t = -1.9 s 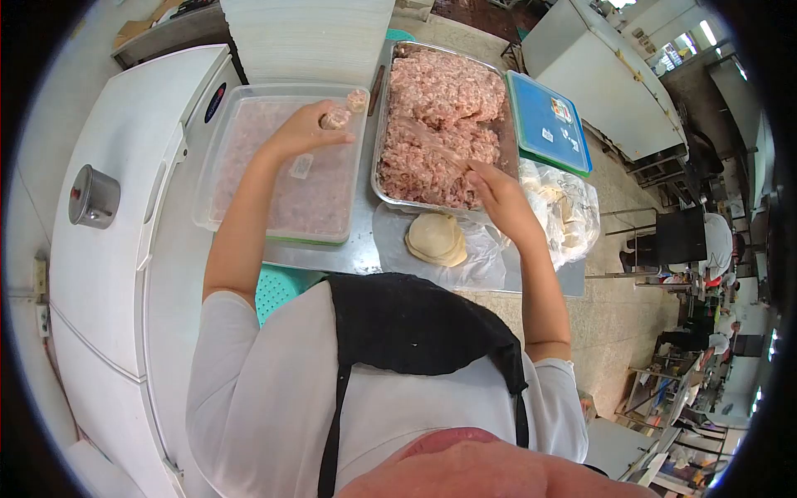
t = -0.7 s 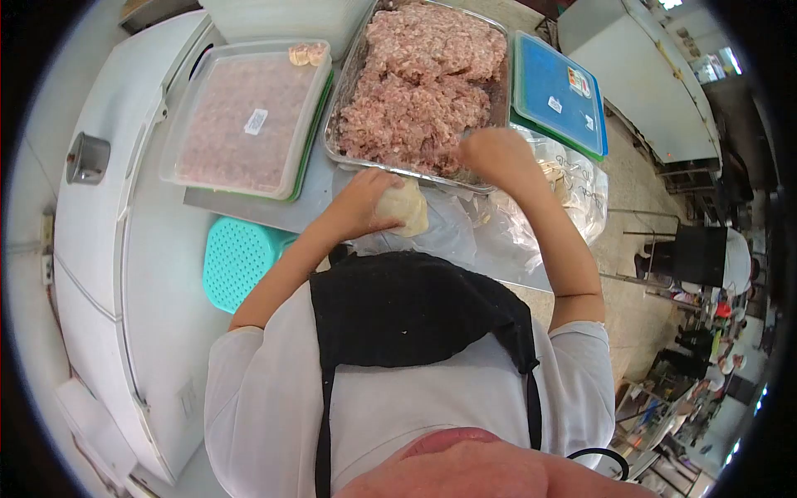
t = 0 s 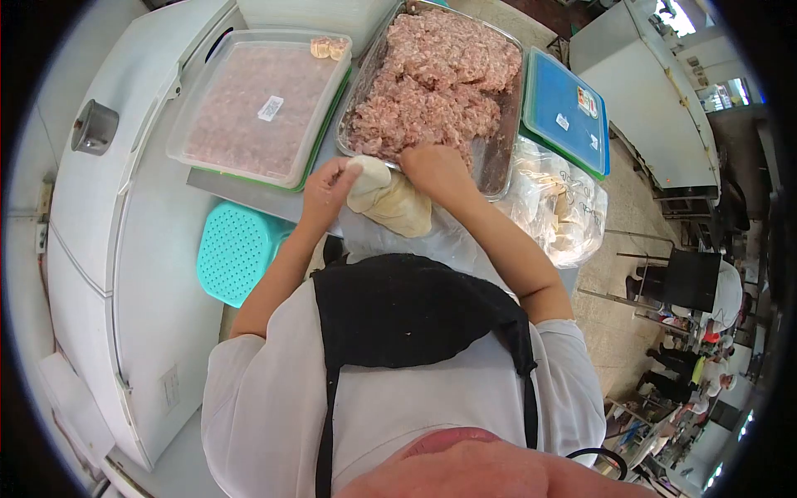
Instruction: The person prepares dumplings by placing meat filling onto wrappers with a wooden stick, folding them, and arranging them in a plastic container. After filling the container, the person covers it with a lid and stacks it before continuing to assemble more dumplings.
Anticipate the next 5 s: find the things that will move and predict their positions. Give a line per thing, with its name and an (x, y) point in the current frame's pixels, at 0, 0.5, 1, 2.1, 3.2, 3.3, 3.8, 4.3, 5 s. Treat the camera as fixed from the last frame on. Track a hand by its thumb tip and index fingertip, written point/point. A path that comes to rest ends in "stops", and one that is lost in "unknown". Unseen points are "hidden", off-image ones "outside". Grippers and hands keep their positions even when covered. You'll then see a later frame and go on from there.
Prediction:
wooden filling stick: hidden (444, 153) (435, 112) (493, 129) (454, 142) (428, 133) (462, 159) (493, 149) (436, 115)
round wrapper / meat dumpling: (367, 178) (327, 83) (370, 100) (454, 111) (401, 119) (391, 118) (388, 90) (409, 98) (378, 90)
left hand: (351, 166)/(354, 160) (312, 69)/(323, 62) (346, 70)/(374, 72) (456, 108)/(451, 76) (417, 141)/(424, 107) (409, 141)/(413, 116) (393, 117)/(401, 93) (428, 123)/(439, 85) (396, 118)/(399, 85)
right hand: (414, 156)/(422, 159) (447, 147)/(460, 146) (447, 128)/(448, 123) (530, 153)/(518, 148) (490, 169)/(486, 154) (470, 163)/(467, 148) (476, 175)/(477, 161) (502, 167)/(503, 156) (467, 147)/(471, 129)

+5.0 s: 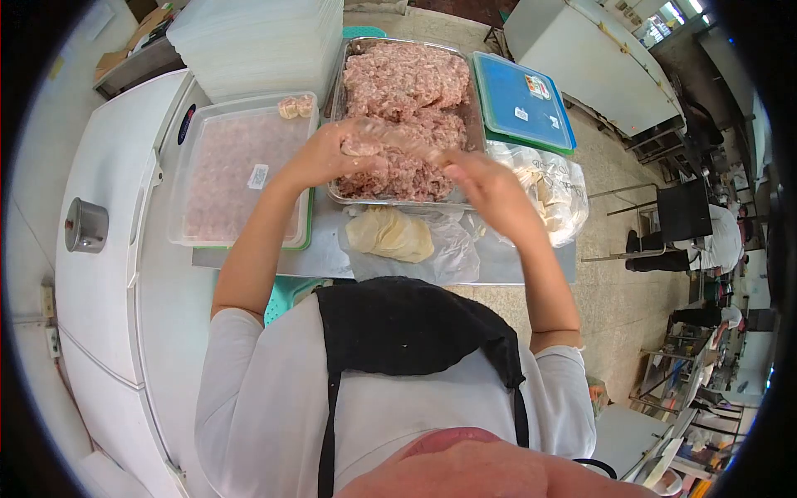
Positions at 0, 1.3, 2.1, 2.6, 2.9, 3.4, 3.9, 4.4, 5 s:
wooden filling stick: (417, 151) hidden (451, 205) (434, 188) (424, 178) (404, 159) (421, 157) (459, 151) (470, 172)
round wrapper / meat dumpling: (361, 141) (270, 109) stops
round wrapper / meat dumpling: hidden hidden (376, 228) (379, 225) (371, 225) (380, 201) (374, 160) (404, 146) (440, 173)
left hand: (383, 163)/(377, 131) (354, 170)/(356, 153) (365, 211)/(367, 209) (387, 236)/(384, 227) (372, 227)/(377, 219) (374, 183)/(383, 175) (334, 127)/(372, 121) (383, 121)/(394, 114) (447, 182)/(440, 158)
right hand: (451, 171)/(449, 154) (462, 194)/(473, 194) (459, 195)/(469, 195) (397, 189)/(405, 186) (400, 178)/(406, 179) (417, 172)/(416, 175) (451, 176)/(448, 162) (485, 166)/(477, 151) (490, 181)/(477, 167)

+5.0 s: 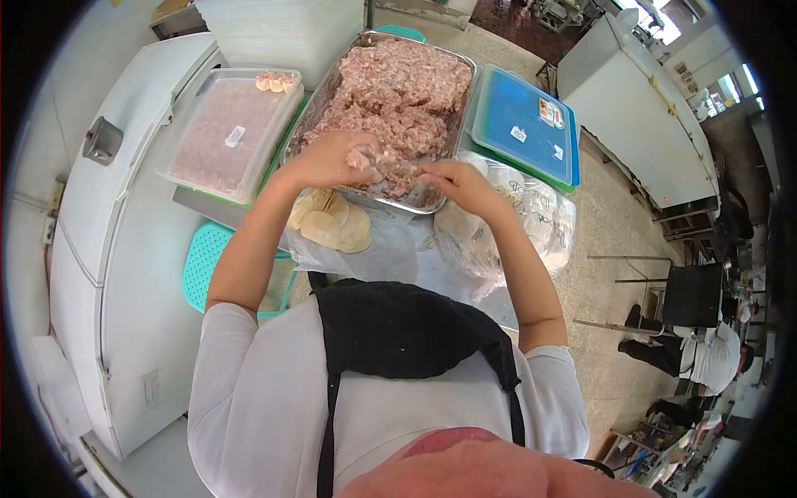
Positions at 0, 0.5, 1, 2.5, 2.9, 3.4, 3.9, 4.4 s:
wooden filling stick: (405, 167) (415, 161) (308, 142) (425, 164) (417, 160) (387, 195) (388, 191) (350, 156)
round wrapper / meat dumpling: (362, 158) (330, 141) (287, 127) (252, 80) stops
round wrapper / meat dumpling: hidden hidden hidden hidden hidden (315, 239) (311, 254) (292, 207)
left hand: (370, 170)/(373, 145) (343, 160)/(343, 118) (289, 145)/(294, 121) (273, 105)/(278, 79) (317, 205)/(309, 200) (317, 204)/(315, 200) (313, 251)/(317, 237) (284, 198)/(297, 200)
right hand: (423, 179)/(417, 164) (432, 177)/(436, 168) (333, 157)/(339, 139) (445, 172)/(457, 180) (433, 174)/(446, 179) (416, 187)/(422, 189) (408, 194)/(418, 201) (357, 160)/(365, 159)

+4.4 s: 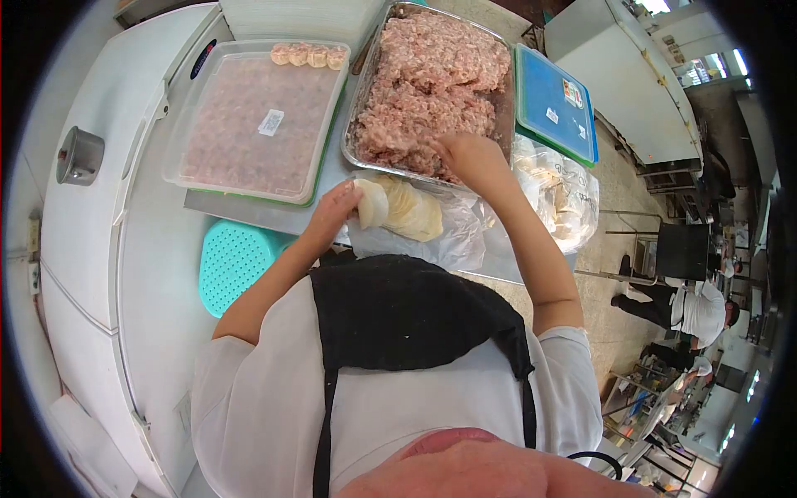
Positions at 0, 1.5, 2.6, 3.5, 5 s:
wooden filling stick: (433, 146) (496, 150) (480, 152) (401, 114) (465, 185)
round wrapper / meat dumpling: (371, 203) (436, 122) (417, 125) (337, 94) (267, 55)
left hand: (363, 194)/(372, 194) (426, 77)/(446, 79) (435, 144)/(432, 117) (356, 120)/(353, 97) (388, 200)/(377, 191)
right hand: (445, 152)/(449, 149) (522, 167)/(516, 152) (494, 157)/(492, 145) (434, 136)/(434, 121) (490, 183)/(493, 184)

